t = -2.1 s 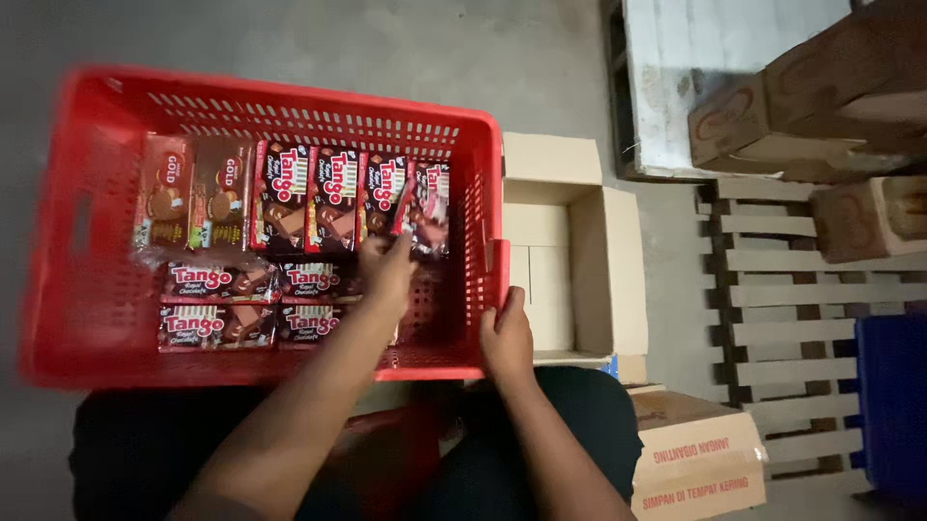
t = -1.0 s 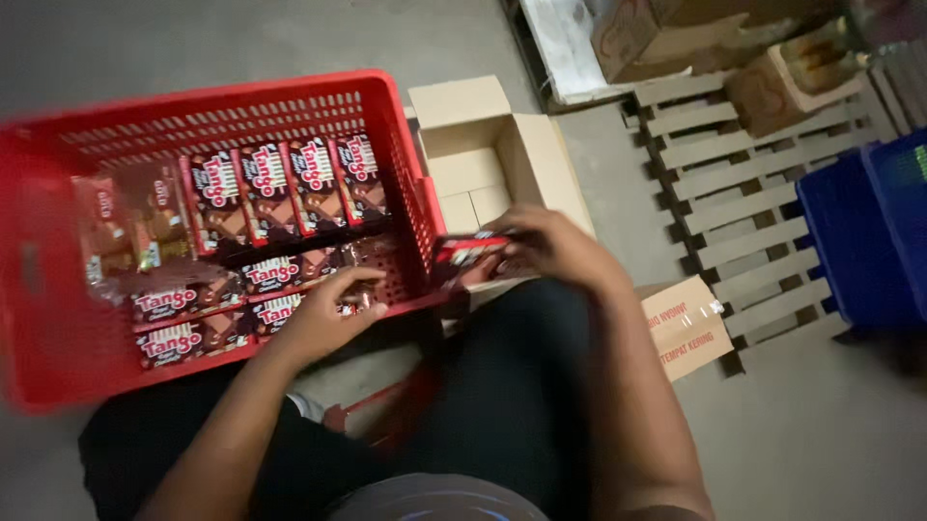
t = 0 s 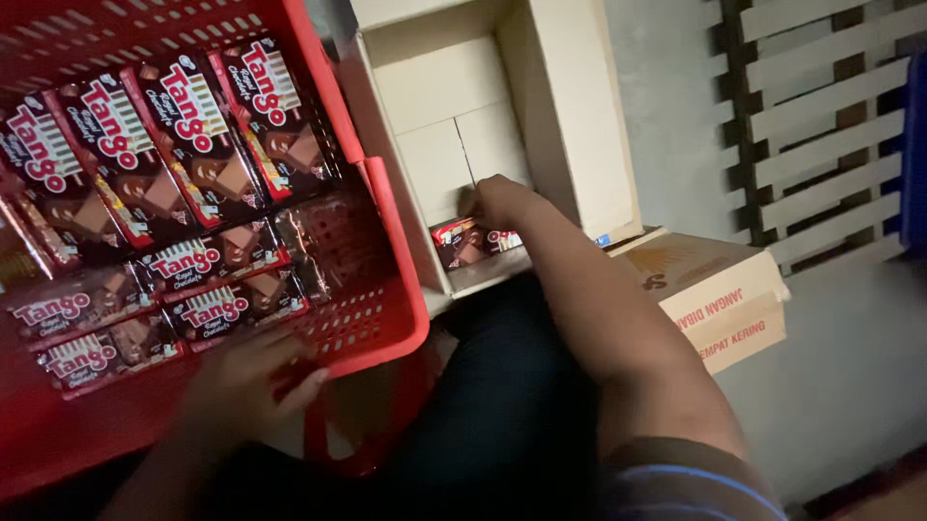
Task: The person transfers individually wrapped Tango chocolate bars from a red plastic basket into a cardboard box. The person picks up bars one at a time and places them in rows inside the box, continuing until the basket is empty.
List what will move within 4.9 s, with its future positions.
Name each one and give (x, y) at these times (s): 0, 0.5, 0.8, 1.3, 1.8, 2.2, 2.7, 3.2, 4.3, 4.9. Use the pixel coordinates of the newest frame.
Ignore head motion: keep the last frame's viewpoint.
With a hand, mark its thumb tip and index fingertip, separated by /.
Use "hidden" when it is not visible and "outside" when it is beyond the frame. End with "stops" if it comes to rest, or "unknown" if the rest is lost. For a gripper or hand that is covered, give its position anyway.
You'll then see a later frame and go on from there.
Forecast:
red plastic basket: (145, 203) (153, 202) (132, 211) (39, 276) (57, 238) (68, 243) (49, 238) (48, 238) outside (90, 290)
Tango chocolate bar: (196, 137) (196, 137) (196, 137) (196, 137) (196, 137) (196, 137) (205, 125) (191, 137) (408, 511) (536, 252)
left hand: (325, 371)/(309, 369) (327, 367)/(315, 363) (328, 369)/(317, 355) (323, 357)/(318, 348) (267, 230)/(281, 240) (229, 183)/(254, 183) (218, 172)/(243, 171) (192, 177)/(196, 180) (348, 401)/(347, 374) (349, 386)/(339, 351)
right hand: (481, 219)/(476, 223) (479, 254)/(438, 226) (457, 220)/(436, 198) (386, 235)/(392, 204) (407, 232)/(408, 206) (402, 235)/(401, 210) (404, 234)/(405, 212) (402, 236)/(403, 212) (416, 513)/(405, 458) (552, 241)/(555, 211)

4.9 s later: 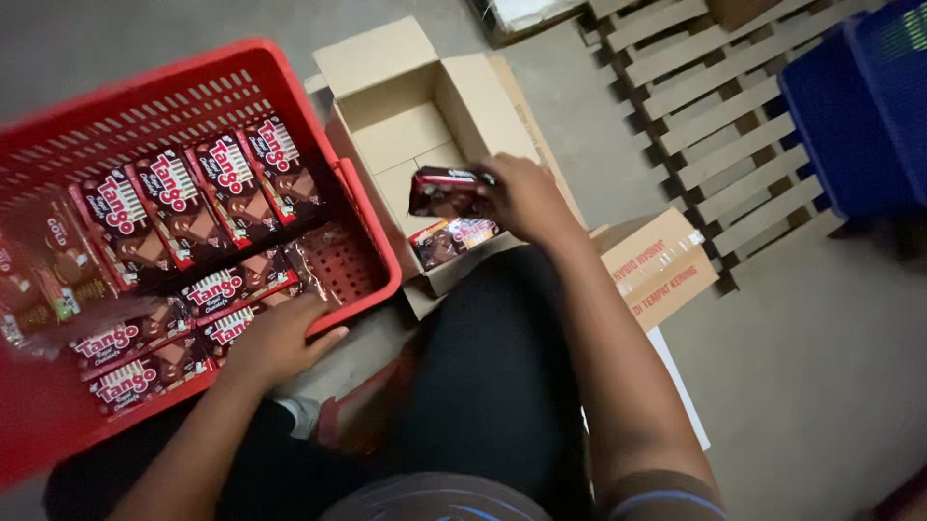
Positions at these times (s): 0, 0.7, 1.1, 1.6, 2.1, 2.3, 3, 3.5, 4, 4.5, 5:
red plastic basket: (159, 260) (183, 229) (184, 230) (181, 238) (175, 238) (176, 237) (180, 239) (155, 251) (91, 264) (152, 256) (147, 265)
Tango chocolate bar: (456, 194) (428, 200) (426, 205) (425, 198) (426, 204) (428, 207) (428, 207) (422, 201) stops
left hand: (342, 334)/(334, 315) (334, 352)/(329, 321) (333, 355)/(327, 327) (333, 352)/(329, 328) (335, 347)/(327, 327) (336, 346)/(330, 323) (335, 345)/(328, 324) (335, 331)/(328, 311) (322, 325)/(313, 312) (231, 246)/(239, 243) (196, 232)/(223, 238)
right hand: (471, 193)/(470, 174) (446, 195)/(425, 197) (419, 202)/(409, 195) (404, 216)/(409, 177) (403, 227)/(401, 180) (420, 197)/(442, 162) (426, 211)/(459, 181) (393, 164)/(387, 166) (360, 178)/(363, 177) (370, 178)/(374, 184) (361, 181)/(363, 194)

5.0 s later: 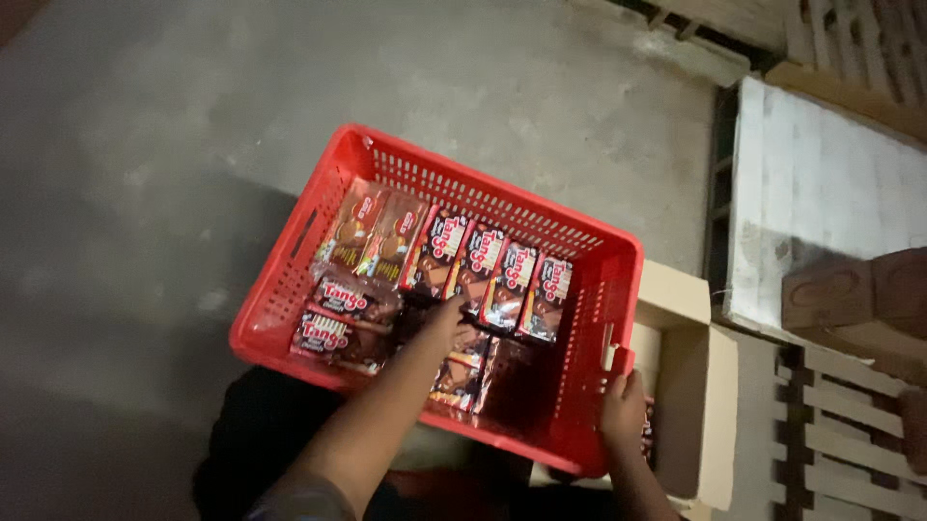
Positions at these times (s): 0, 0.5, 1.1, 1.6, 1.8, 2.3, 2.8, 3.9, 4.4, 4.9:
red plastic basket: (442, 301) (437, 297) (429, 285) (495, 361) (495, 361) (486, 328) (470, 306) (462, 301) stops
Tango chocolate bar: (475, 269) (475, 266) (505, 323) outside outside (711, 433) (643, 386) (622, 377) stops
left hand: (466, 295)/(464, 305) (460, 284)/(456, 292) (471, 313)/(457, 304) (590, 467)/(591, 454) (606, 502)/(613, 485) (539, 479)/(539, 453) (498, 473)/(514, 446) (494, 478)/(498, 448) stops
right hand: (623, 378)/(610, 383) (623, 378)/(614, 388) (622, 374)/(615, 371) outside/(649, 490) outside (728, 456)/(732, 448) (615, 384)/(632, 366) (597, 385)/(606, 356) (605, 388)/(628, 361) (608, 411)/(617, 368)

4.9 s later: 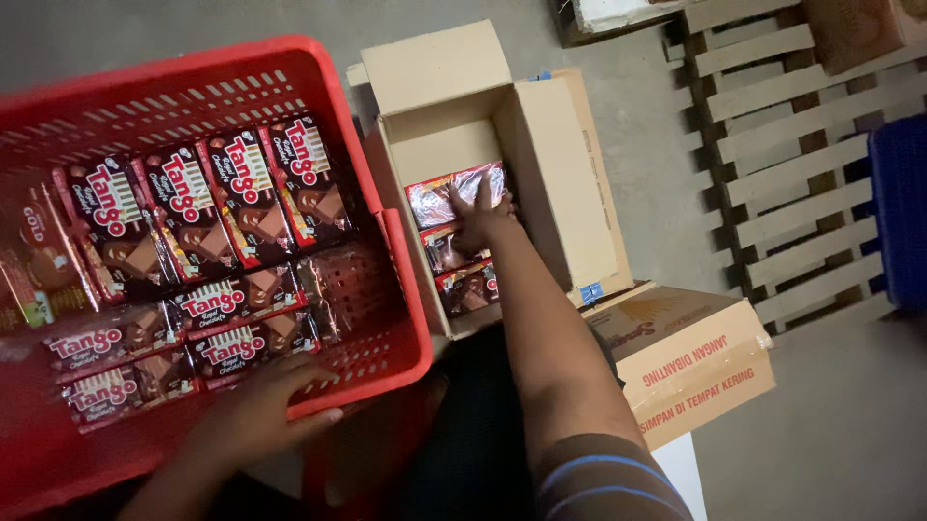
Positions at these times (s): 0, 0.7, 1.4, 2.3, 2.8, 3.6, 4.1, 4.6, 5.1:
red plastic basket: (167, 268) (114, 303) (186, 269) (174, 288) (169, 288) (38, 368) (38, 406) (131, 303) (170, 265)
Tango chocolate bar: (114, 229) (114, 229) (114, 229) (102, 225) (88, 239) (213, 415) (426, 429) (504, 210) (456, 155)
left hand: (337, 416)/(335, 383) (347, 396)/(332, 383) (234, 352)/(236, 350) (135, 267)/(155, 267) (90, 272)/(112, 267) (159, 438)/(138, 404) (355, 456)/(347, 387) (330, 424)/(318, 386) (329, 439)/(319, 390)
right hand: (459, 243)/(450, 188) (369, 218)/(391, 200) (410, 195)/(425, 194) (395, 204)/(409, 219) (400, 203)/(411, 219) (316, 369)/(301, 317) (454, 423)/(457, 370) (514, 222)/(532, 202) (470, 163)/(455, 142)

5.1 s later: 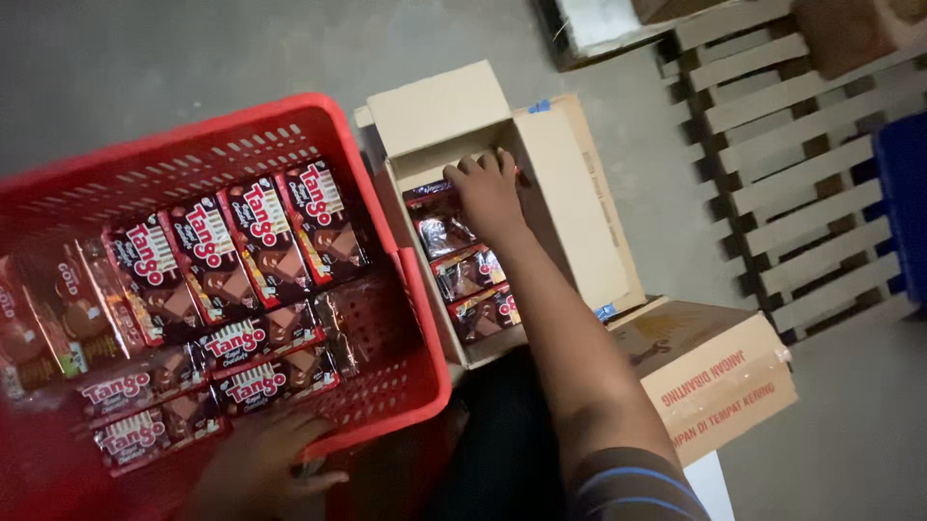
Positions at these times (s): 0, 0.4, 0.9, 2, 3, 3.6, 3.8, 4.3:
red plastic basket: (188, 318) (187, 322) (189, 325) (187, 329) (122, 358) (140, 356) (170, 337) (161, 360)
left hand: (345, 480)/(334, 430) (332, 498)/(328, 442) (340, 491)/(328, 442) (338, 491)/(327, 446) (326, 436)/(319, 437) (291, 460)/(289, 453) (205, 377)/(223, 355) (211, 289)/(209, 312)
right hand: (470, 199)/(455, 180) (464, 186)/(450, 183) (461, 210)/(437, 167) (430, 237)/(427, 187) (399, 280)/(415, 254) (355, 301)/(396, 287) (377, 284)/(413, 269) (375, 285)/(392, 275)

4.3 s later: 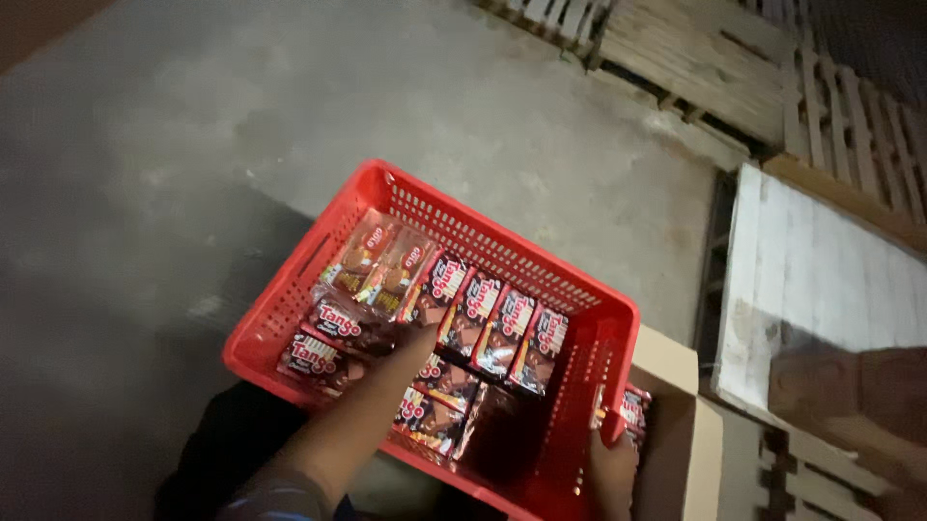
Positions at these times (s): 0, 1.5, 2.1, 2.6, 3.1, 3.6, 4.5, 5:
red plastic basket: (437, 347) (449, 325) (483, 398) (473, 363) (479, 346) stops
Tango chocolate bar: (439, 291) (506, 405) outside outside (637, 513) outside outside outside
left hand: (444, 324)/(413, 331) (449, 403)/(445, 392) outside (489, 506)/(481, 477) (465, 486)/(466, 464) (451, 480)/(452, 465) (451, 481)/(451, 467) (458, 483)/(455, 467)
right hand: (595, 427)/(595, 429) (614, 439)/(637, 424) outside outside (600, 498)/(602, 477) (609, 508)/(589, 493) (592, 519)/(565, 480) (608, 463)/(603, 453)

